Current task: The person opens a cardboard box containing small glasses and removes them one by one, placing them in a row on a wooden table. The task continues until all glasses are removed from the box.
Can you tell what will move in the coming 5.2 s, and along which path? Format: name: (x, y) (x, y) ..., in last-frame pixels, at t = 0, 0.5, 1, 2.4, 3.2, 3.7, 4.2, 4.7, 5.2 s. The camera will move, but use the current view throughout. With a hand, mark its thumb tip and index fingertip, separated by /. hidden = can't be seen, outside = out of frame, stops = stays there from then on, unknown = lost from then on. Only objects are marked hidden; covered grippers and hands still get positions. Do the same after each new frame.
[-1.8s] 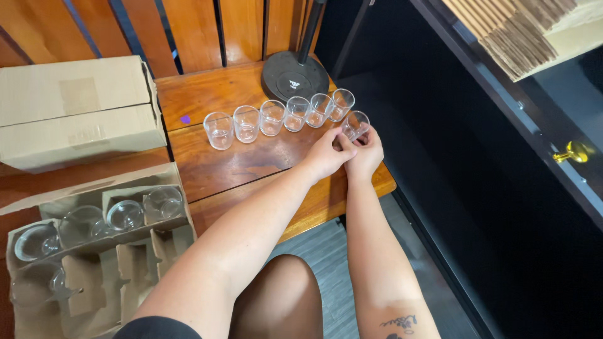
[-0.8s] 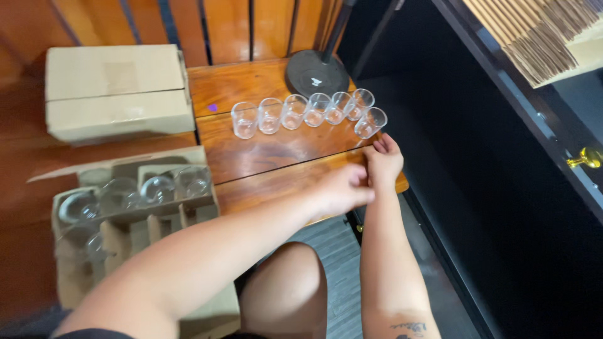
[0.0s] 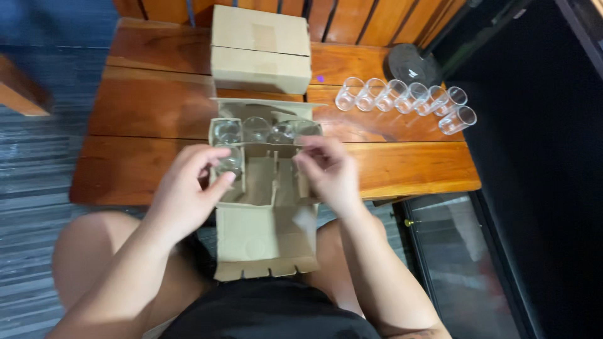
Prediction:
small clear glass: (227, 164) (226, 161) (226, 161) (227, 164) (227, 164) (229, 164) (228, 166) (255, 151) (367, 143)
left hand: (231, 177)/(227, 152) (223, 174)/(215, 146) (224, 178)/(215, 149) (224, 182)/(220, 149) (225, 182)/(216, 150) (225, 184)/(217, 153) (228, 185)/(216, 154) (262, 170)/(249, 131) (366, 162)/(366, 123)
right hand: (295, 156)/(302, 145) (230, 185)/(239, 147) (235, 184)/(239, 148) (234, 182)/(239, 150) (235, 182)/(239, 151) (234, 184)/(243, 156) (240, 184)/(241, 157) (259, 173)/(269, 140) (352, 157)/(379, 136)

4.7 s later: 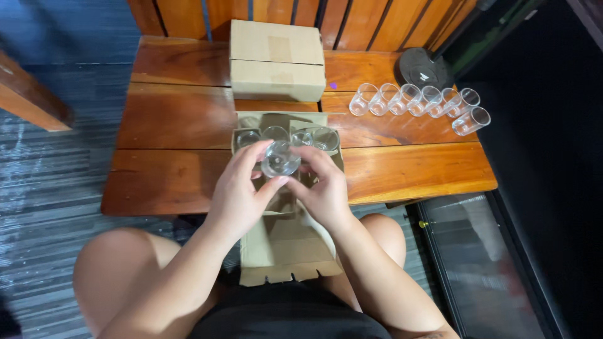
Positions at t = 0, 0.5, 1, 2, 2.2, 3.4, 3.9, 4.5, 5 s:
small clear glass: (280, 160) (377, 149) (431, 148) (453, 121) stops
left hand: (285, 178)/(272, 141) (385, 167)/(384, 129) (435, 161)/(432, 133) (459, 140)/(445, 120) (458, 140)/(443, 120) (371, 189)/(375, 177) (314, 152)/(311, 138) (318, 150)/(311, 132) (319, 153)/(314, 133)
right hand: (281, 181)/(291, 149) (370, 162)/(395, 141) (423, 153)/(452, 146) (444, 126)/(469, 124) (444, 127)/(467, 125) (386, 140)/(395, 133) (336, 150)/(336, 135) (334, 149)/(334, 130) (333, 150)/(334, 131)

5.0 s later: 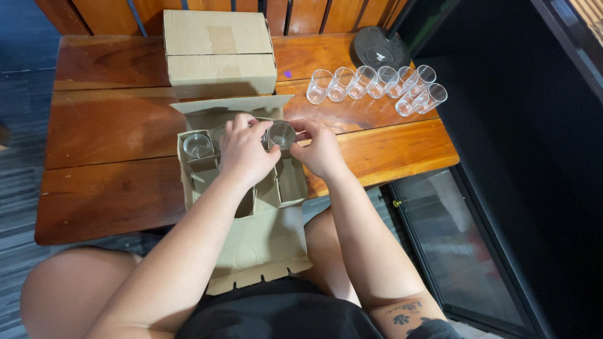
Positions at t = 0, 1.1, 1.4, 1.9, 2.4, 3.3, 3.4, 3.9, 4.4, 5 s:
small clear glass: (281, 136) (282, 138) (282, 138) (282, 134) (290, 129) (370, 129) (378, 127) (395, 114) (394, 100) (394, 98)
left hand: (276, 149)/(269, 128) (274, 150)/(269, 127) (276, 149)/(269, 129) (276, 151)/(271, 125) (287, 145)/(282, 112) (368, 141)/(364, 111) (376, 137)/(372, 115) (393, 127)/(389, 106) (387, 116)/(383, 97) (390, 113)/(383, 95)
right hand: (291, 145)/(290, 124) (291, 154)/(285, 126) (290, 156)/(285, 128) (285, 152)/(290, 122) (288, 149)/(297, 116) (359, 146)/(385, 117) (366, 141)/(393, 117) (385, 124)/(407, 112) (384, 112)/(404, 105) (383, 110)/(402, 104)

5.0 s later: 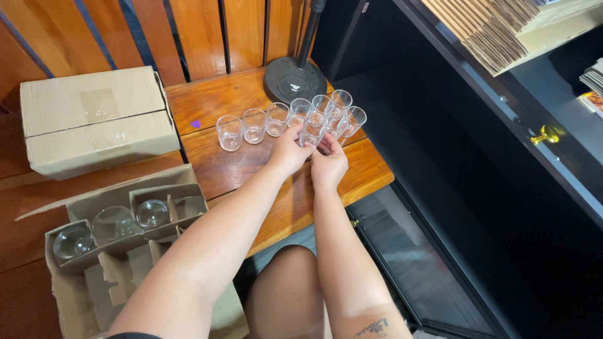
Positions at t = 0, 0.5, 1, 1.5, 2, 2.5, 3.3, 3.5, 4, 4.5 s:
left hand: (312, 145)/(303, 126) (311, 144)/(303, 127) (329, 188)/(312, 160) (170, 253)/(170, 233) (137, 221)/(135, 202) (143, 223)/(138, 208) (144, 225)/(142, 206) stops
right hand: (304, 143)/(323, 133) (305, 141)/(324, 134) (308, 150)/(324, 139) (316, 156)/(325, 150) (181, 211)/(175, 194) (170, 216)/(158, 196) (167, 219)/(158, 198) (167, 220)/(159, 199) (167, 220)/(159, 199) (152, 225)/(159, 195)

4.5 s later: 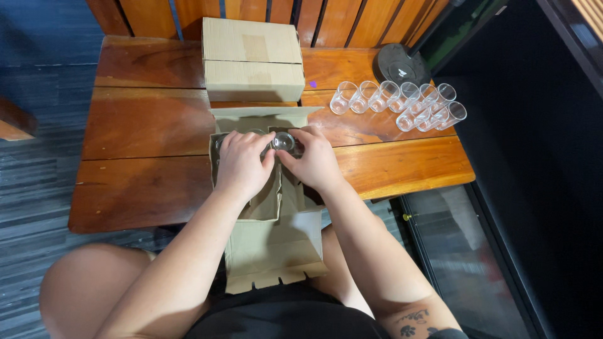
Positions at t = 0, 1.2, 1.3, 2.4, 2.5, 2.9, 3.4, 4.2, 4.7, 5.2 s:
small clear glass: (283, 143) (305, 138) (312, 142) (391, 127) (392, 125) (394, 115) stops
left hand: (271, 151)/(274, 138) (289, 146)/(285, 129) (305, 149)/(290, 130) (391, 139)/(383, 124) (389, 135)/(385, 119) (389, 129)/(383, 111) (390, 128)/(386, 110) (400, 133)/(395, 132) (339, 223)/(345, 212) (273, 192)/(272, 177)
right hand: (280, 154)/(289, 132) (296, 146)/(313, 121) (309, 151)/(328, 134) (387, 137)/(407, 130) (387, 133)/(408, 127) (380, 127)/(400, 122) (381, 124)/(400, 121) (384, 130)/(399, 126) (391, 132)/(398, 133) (349, 135)/(359, 136)

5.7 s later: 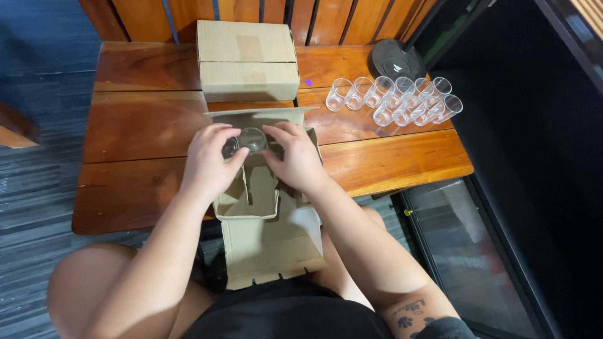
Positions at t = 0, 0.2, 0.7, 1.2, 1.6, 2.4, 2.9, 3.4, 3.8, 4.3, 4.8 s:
small clear glass: (252, 142) (251, 143) (252, 142) (253, 143) (253, 142) (256, 138) (328, 127) (367, 120) (369, 113) (368, 109) (369, 108)
left hand: (245, 149)/(238, 132) (248, 151)/(241, 129) (244, 152)/(241, 128) (245, 153)/(240, 129) (249, 155)/(238, 133) (255, 153)/(247, 124) (333, 144)/(326, 105) (373, 136)/(364, 110) (374, 126)/(364, 106) (373, 122)/(359, 105) (373, 120)/(358, 104)
right hand: (265, 152)/(263, 127) (261, 155)/(259, 125) (265, 148)/(261, 128) (264, 152)/(261, 126) (265, 154)/(261, 129) (261, 157)/(265, 124) (323, 143)/(343, 113) (361, 133)/(385, 115) (364, 126)/(379, 115) (367, 123)/(379, 116) (370, 122)/(381, 117)

